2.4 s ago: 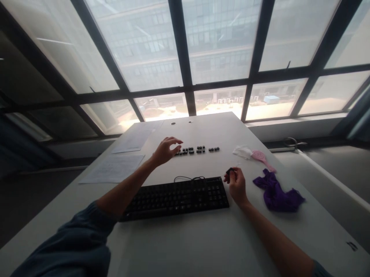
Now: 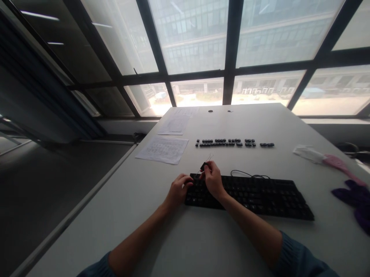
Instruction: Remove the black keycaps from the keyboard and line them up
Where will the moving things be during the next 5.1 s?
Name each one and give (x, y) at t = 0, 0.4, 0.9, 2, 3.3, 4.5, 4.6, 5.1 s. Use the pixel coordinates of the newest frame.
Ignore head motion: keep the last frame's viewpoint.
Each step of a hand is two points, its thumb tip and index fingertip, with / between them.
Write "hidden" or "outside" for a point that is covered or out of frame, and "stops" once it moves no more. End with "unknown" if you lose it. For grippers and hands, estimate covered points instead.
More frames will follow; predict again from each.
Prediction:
black wire keycap puller: (203, 167) (206, 168) (204, 167) (197, 177) (205, 175) (209, 170) stops
black keycap: hidden hidden hidden hidden (201, 184) (201, 149) stops
left hand: (191, 182)/(193, 182) (194, 149)/(194, 147) (197, 149)/(195, 145) (190, 179)/(193, 177) (199, 188)/(200, 181) (202, 150)/(203, 149) stops
right hand: (205, 165)/(204, 168) (206, 166)/(205, 168) (205, 166)/(204, 168) (200, 180)/(198, 184) (206, 174)/(205, 175) (210, 170)/(209, 170) stops

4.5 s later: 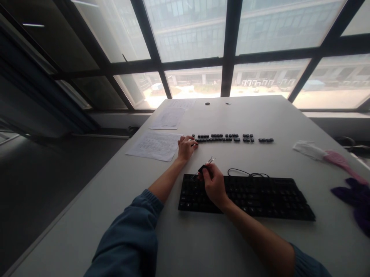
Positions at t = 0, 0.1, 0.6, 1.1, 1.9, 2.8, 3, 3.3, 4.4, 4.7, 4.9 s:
black wire keycap puller: (203, 169) (203, 169) (203, 169) (200, 173) (199, 182) (207, 172) stops
black keycap: hidden hidden hidden hidden hidden (194, 170) (198, 151) (200, 143) stops
left hand: (197, 146)/(198, 145) (196, 145)/(197, 145) (196, 146)/(196, 143) (189, 154)/(191, 153) (198, 189)/(197, 188) (193, 171)/(194, 168) (198, 152)/(198, 151) (200, 145)/(201, 144) (196, 145)/(196, 142) stops
right hand: (204, 169)/(203, 169) (204, 169)/(203, 169) (205, 169)/(204, 169) (202, 174)/(199, 176) (201, 182)/(198, 183) (207, 173)/(206, 172) stops

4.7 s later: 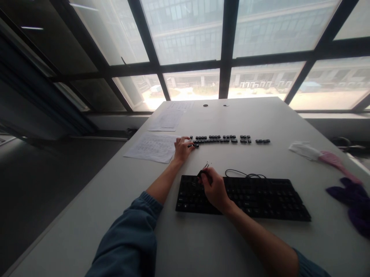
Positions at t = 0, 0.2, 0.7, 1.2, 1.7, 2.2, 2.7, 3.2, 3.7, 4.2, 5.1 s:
black wire keycap puller: (202, 173) (202, 173) (207, 170) (199, 177) (201, 184) (204, 179) (209, 174) (207, 172) (208, 173) (207, 173) (205, 176)
black keycap: hidden hidden hidden hidden hidden (201, 185) (195, 170) (201, 145) stops
left hand: (193, 147)/(194, 145) (193, 147)/(194, 144) (190, 145)/(190, 141) (186, 178)/(191, 177) (201, 194)/(200, 191) (199, 190)/(200, 186) (197, 173)/(196, 169) (202, 147)/(202, 144) (201, 147)/(202, 144) (201, 147)/(201, 144) (192, 173)/(198, 171)
right hand: (203, 175)/(201, 175) (203, 175)/(201, 175) (209, 171)/(207, 171) (201, 179)/(199, 182) (202, 185)/(199, 186) (206, 180)/(204, 182) (209, 174)/(208, 174) (208, 174)/(207, 175) (208, 174)/(207, 175) (208, 174)/(207, 175) (207, 179)/(204, 180)

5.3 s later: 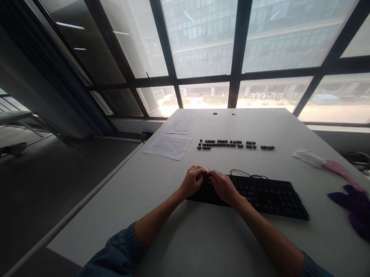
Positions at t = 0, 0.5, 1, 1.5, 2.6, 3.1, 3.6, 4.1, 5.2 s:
black wire keycap puller: (209, 175) (213, 176) (217, 172) (216, 173) (224, 166) (223, 166) (222, 166) (222, 166) (219, 170)
black keycap: hidden hidden hidden hidden (217, 165) (214, 145) stops
left hand: (202, 176)/(208, 175) (211, 184)/(212, 182) (211, 182)/(212, 178) (210, 186)/(210, 179) (218, 167)/(218, 166) (216, 147)/(216, 145) (213, 148)/(213, 147) (212, 148)/(213, 146) (207, 174)/(211, 174)
right hand: (211, 177)/(209, 180) (215, 176)/(213, 178) (218, 172)/(217, 173) (216, 174)/(215, 175) (224, 166)/(224, 168) (224, 166)/(224, 167) (222, 166)/(222, 168) (222, 166)/(221, 168) (221, 171)/(219, 172)

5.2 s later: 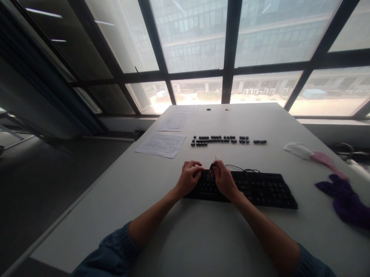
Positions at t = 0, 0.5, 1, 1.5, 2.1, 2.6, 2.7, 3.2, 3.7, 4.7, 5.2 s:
black wire keycap puller: (213, 166) (207, 174) (215, 170) (216, 168) (217, 166) (217, 166) (216, 165) (216, 166) (218, 164) (212, 173) (218, 170)
black keycap: hidden hidden hidden (211, 175) (208, 141) (209, 142) stops
left hand: (200, 171)/(205, 171) (205, 183)/(208, 179) (209, 181)/(211, 178) (210, 181)/(212, 180) (209, 143)/(209, 142) (210, 143)/(210, 143) (210, 144)/(210, 143) (209, 144)/(210, 143) (203, 134)/(204, 134) (213, 185)/(213, 182) (213, 178)/(214, 174)
right hand: (214, 167)/(212, 168) (210, 176)/(206, 178) (215, 171)/(214, 173) (216, 168)/(216, 169) (218, 166)/(217, 167) (217, 167)/(216, 167) (217, 167)/(216, 167) (217, 167)/(216, 167) (220, 165)/(219, 166) (216, 175)/(213, 177) (219, 170)/(218, 172)

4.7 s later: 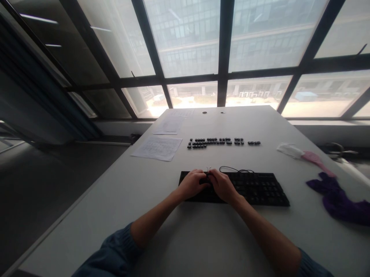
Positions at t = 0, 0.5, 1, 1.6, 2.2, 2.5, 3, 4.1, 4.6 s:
black wire keycap puller: (208, 175) (214, 171) (217, 168) (217, 166) (216, 167) (216, 167) (220, 166) (211, 175) (220, 172)
black keycap: hidden hidden (212, 175) (209, 144) stops
left hand: (209, 186)/(209, 183) (209, 180)/(209, 176) (209, 178)/(211, 176) (210, 146)/(210, 146) (208, 146)/(209, 144) (205, 146)/(205, 141) (197, 164)/(200, 163) (209, 183)/(211, 179) (213, 180)/(215, 180)
right hand: (211, 176)/(208, 179) (214, 172)/(213, 173) (217, 168)/(216, 170) (217, 168)/(216, 169) (216, 168)/(215, 169) (216, 168)/(215, 169) (220, 166)/(219, 169) (215, 176)/(211, 179) (220, 173)/(219, 176)

